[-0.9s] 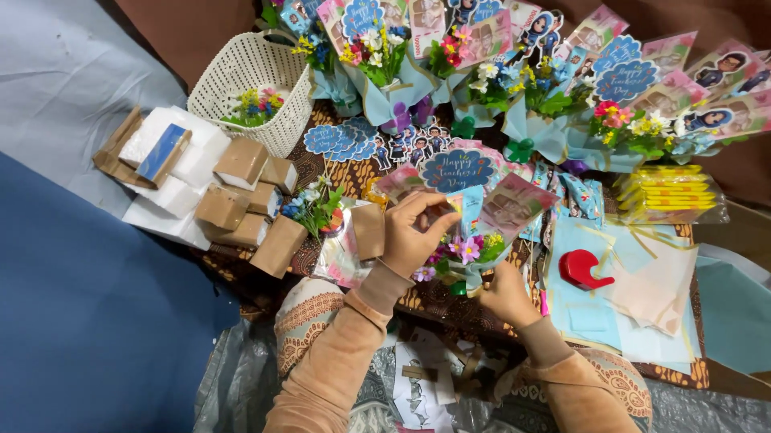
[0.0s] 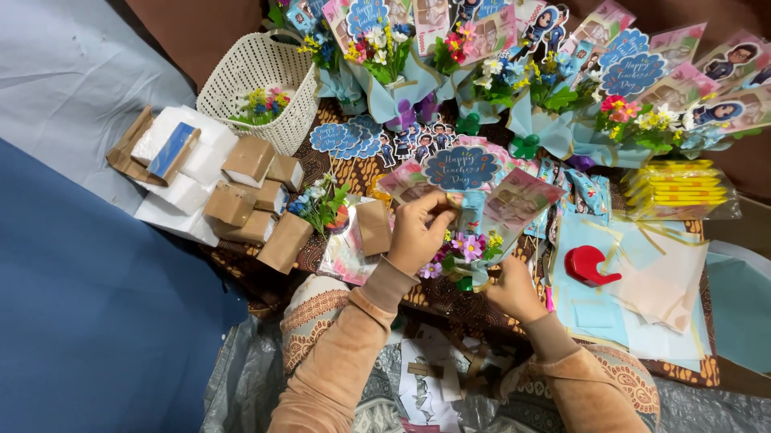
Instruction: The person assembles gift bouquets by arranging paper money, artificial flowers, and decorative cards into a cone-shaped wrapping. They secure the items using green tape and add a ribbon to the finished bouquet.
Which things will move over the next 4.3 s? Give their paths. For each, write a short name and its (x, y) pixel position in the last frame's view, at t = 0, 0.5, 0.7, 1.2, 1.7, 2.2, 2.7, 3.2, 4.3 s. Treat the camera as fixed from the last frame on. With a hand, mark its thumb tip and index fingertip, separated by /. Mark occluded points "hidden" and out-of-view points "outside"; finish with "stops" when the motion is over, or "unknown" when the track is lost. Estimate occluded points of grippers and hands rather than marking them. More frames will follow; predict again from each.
money bouquet with purple flowers and green ribbon: (472, 226) (475, 220) (478, 213) (517, 184) (689, 182) (769, 230) (567, 218) (499, 151) (332, 110)
left hand: (455, 208)/(461, 203) (453, 202)/(443, 198) (458, 198)/(467, 195) (449, 198)/(466, 182) (470, 216)/(478, 201) (511, 305)/(525, 299) (534, 314)/(521, 249) (487, 254)/(466, 207) (383, 193)/(341, 158)
right hand: (480, 278)/(481, 256) (482, 275)/(487, 255) (483, 273)/(491, 256) (494, 258)/(509, 230) (621, 250)/(648, 230) (674, 289)/(683, 281) (544, 293)/(542, 254) (513, 247)/(512, 224) (432, 185)/(439, 194)

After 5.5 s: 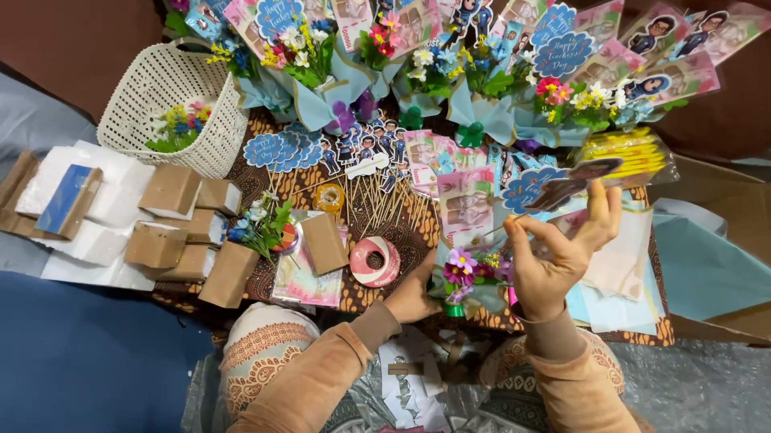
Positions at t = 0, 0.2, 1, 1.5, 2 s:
money bouquet with purple flowers and green ribbon: (488, 247) (480, 242) (473, 260) (480, 260) (494, 269)
cartoon teacher cutout on a stick: (573, 185) (521, 180) (477, 227) (487, 237) (544, 267)
left hand: (453, 306)/(451, 243) (449, 265)/(454, 236) (433, 298)/(440, 255) (433, 298)/(444, 254) (451, 294)/(452, 256)
right hand: (509, 216)/(515, 221) (487, 222)/(489, 230) (467, 239)/(498, 219) (482, 247)/(489, 253) (528, 269)/(532, 266)

